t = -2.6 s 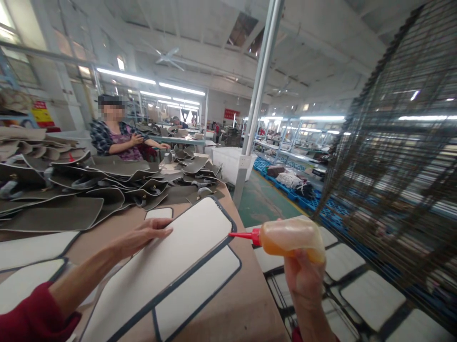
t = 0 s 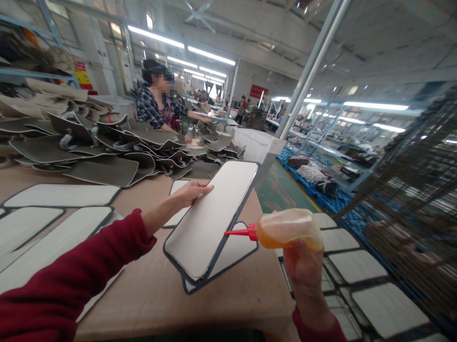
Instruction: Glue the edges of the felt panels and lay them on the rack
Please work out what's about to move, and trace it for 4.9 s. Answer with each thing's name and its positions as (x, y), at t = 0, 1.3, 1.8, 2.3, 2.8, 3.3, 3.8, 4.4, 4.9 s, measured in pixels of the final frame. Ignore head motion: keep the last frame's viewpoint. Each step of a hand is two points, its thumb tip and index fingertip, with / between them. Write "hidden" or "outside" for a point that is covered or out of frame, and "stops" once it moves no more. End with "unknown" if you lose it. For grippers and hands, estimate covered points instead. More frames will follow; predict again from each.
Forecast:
glue bottle with red nozzle: (286, 230) (362, 204) (362, 206) (360, 210) (334, 213) (313, 221) (317, 219) (296, 222) (286, 235)
white felt panel with dark edging: (212, 217) (198, 218) (198, 218) (200, 221) (201, 223) (202, 230) (205, 224) (211, 217) (208, 212)
left hand: (221, 189)/(212, 192) (211, 192)/(210, 191) (211, 199)/(211, 194) (212, 198)/(213, 196) (213, 199)/(210, 199) (214, 194)/(213, 194) (216, 189)/(213, 189) (218, 186)/(212, 187) (213, 183)/(208, 184)
right hand: (293, 234)/(295, 213) (383, 210)/(384, 196) (377, 215)/(390, 192) (372, 218)/(385, 203) (346, 220)/(358, 200) (324, 227)/(333, 204) (325, 227)/(332, 207) (304, 225)/(313, 208) (297, 244)/(301, 215)

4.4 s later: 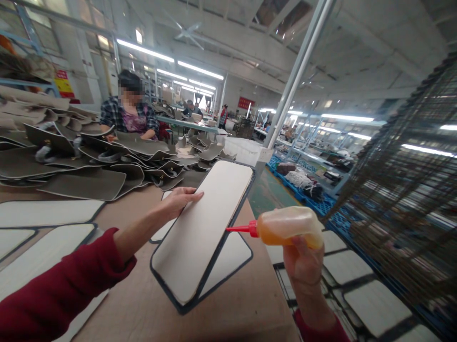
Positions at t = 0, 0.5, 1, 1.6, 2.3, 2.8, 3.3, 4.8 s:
glue bottle with red nozzle: (286, 227) (277, 240) (282, 222) (261, 252) (275, 198) (254, 237) (255, 237) (347, 265)
white felt panel with dark edging: (205, 228) (202, 223) (200, 230) (199, 218) (211, 232) (214, 224) (222, 223) (277, 255)
left hand: (211, 196)/(205, 198) (206, 193)/(201, 194) (210, 196)/(204, 197) (205, 190)/(197, 192) (215, 205)/(214, 200) (213, 205)/(212, 198) (227, 208)/(226, 200) (280, 233)/(277, 225)
right hand: (293, 229)/(300, 213) (287, 248)/(290, 220) (289, 227)/(297, 208) (269, 265)/(273, 233) (283, 196)/(289, 190) (261, 239)/(269, 221) (266, 232)/(274, 217) (358, 275)/(370, 264)

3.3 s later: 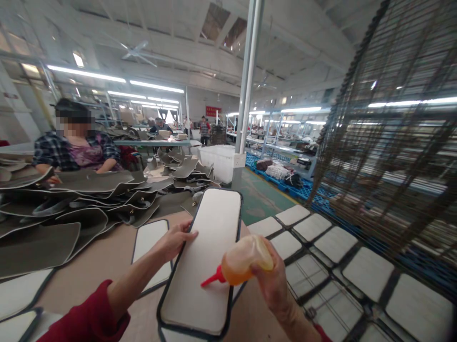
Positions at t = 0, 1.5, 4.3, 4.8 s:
glue bottle with red nozzle: (244, 260) (337, 260) hidden hidden
white felt panel with dark edging: (204, 256) (269, 275) (307, 274) (304, 276)
left hand: (207, 235)/(206, 224) (269, 246)/(265, 235) (300, 265)/(299, 263) (316, 247)/(310, 236)
right hand: (254, 251)/(259, 229) (349, 269)/(355, 250) unknown

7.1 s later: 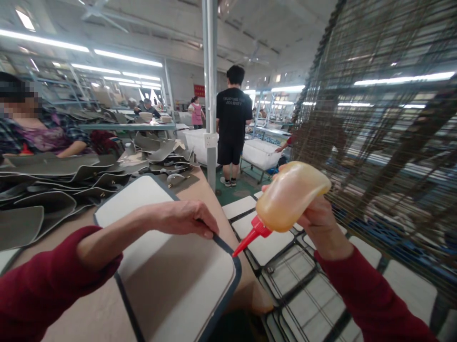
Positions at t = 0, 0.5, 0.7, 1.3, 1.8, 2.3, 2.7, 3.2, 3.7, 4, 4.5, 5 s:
glue bottle with red nozzle: (289, 197) (273, 202) (272, 203) (273, 206) (276, 207) (277, 202) (273, 200) (270, 200) (263, 211) (265, 210) (262, 219) (261, 224)
white felt panel with dark edging: (168, 266) (150, 286) (149, 287) (144, 284) (141, 278) (142, 265) (138, 264) (133, 265) (124, 276) (124, 276) (118, 277) (117, 275)
left hand: (214, 238)/(217, 248) (208, 255)/(210, 264) (207, 255)/(210, 266) (206, 256)/(208, 262) (198, 239)/(200, 247) (192, 224)/(195, 232) (191, 220)/(183, 231) (187, 218)/(181, 229) (182, 219)/(181, 228) (181, 219)/(180, 228) (179, 219)/(177, 228) (173, 215)/(175, 224)
right hand: (304, 191)/(285, 169) (282, 197)/(268, 173) (281, 196)/(266, 174) (282, 205)/(267, 176) (286, 204)/(272, 176) (288, 204)/(281, 180) (284, 206)/(280, 180) (280, 206)/(277, 181) (272, 215)/(267, 188) (274, 212)/(270, 190) (271, 220)/(266, 196) (271, 225)/(263, 198)

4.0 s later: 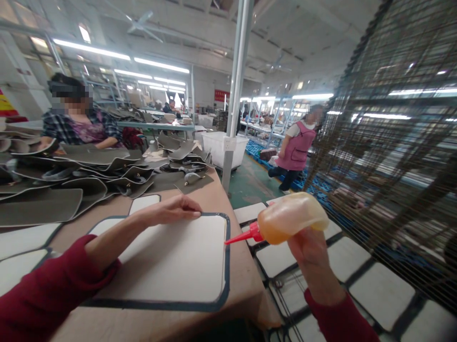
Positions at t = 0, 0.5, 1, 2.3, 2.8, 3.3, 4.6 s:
glue bottle with red nozzle: (289, 219) (284, 228) (284, 233) (284, 197) (279, 213) (299, 197) (300, 184)
white felt panel with dark edging: (156, 261) (152, 260) (151, 259) hidden (162, 246) (199, 246) (194, 244)
right hand: (301, 223)/(296, 199) (296, 230)/(289, 205) (297, 235)/(287, 206) (293, 200)/(292, 175) (291, 218)/(283, 193) (311, 198)/(307, 185) (313, 186)/(304, 162)

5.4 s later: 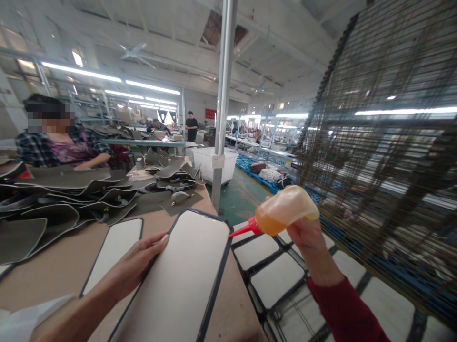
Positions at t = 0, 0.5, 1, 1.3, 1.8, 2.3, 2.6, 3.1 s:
glue bottle with red nozzle: (283, 211) (276, 212) (277, 210) (273, 214) (270, 222) (268, 230) (267, 237) (269, 248)
white felt panel with dark edging: (180, 285) (183, 287) (182, 290) (180, 293) (177, 298) (176, 302) (176, 299) (177, 289)
left hand: (179, 244)/(181, 238) (181, 243)/(183, 237) (182, 243)/(181, 238) (179, 241)/(180, 238) (178, 234)/(184, 230) (177, 229)/(183, 224) (180, 224)/(182, 221) (180, 221)/(182, 216)
right hand: (294, 214)/(289, 188) (284, 215)/(284, 195) (284, 212)/(286, 199) (280, 219)/(282, 202) (279, 226)/(279, 210) (276, 235)/(275, 212) (277, 242)/(273, 218) (281, 249)/(272, 223)

